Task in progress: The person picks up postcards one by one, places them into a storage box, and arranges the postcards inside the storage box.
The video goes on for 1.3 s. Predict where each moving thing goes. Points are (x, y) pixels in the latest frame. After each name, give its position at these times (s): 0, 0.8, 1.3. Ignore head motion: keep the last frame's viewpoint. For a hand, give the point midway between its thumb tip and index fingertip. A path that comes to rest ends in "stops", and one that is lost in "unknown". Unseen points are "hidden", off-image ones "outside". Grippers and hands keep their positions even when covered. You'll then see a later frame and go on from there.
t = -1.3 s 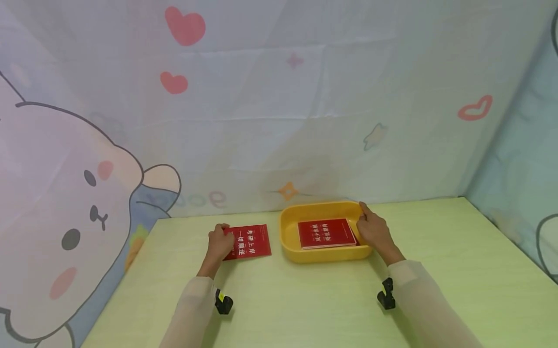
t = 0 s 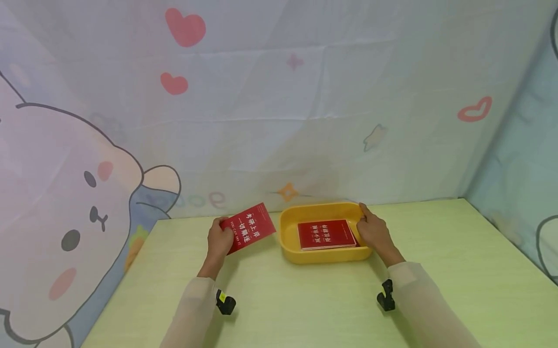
red postcard with white lettering: (248, 228) (263, 220) (278, 217)
left hand: (240, 218) (253, 211) (267, 209)

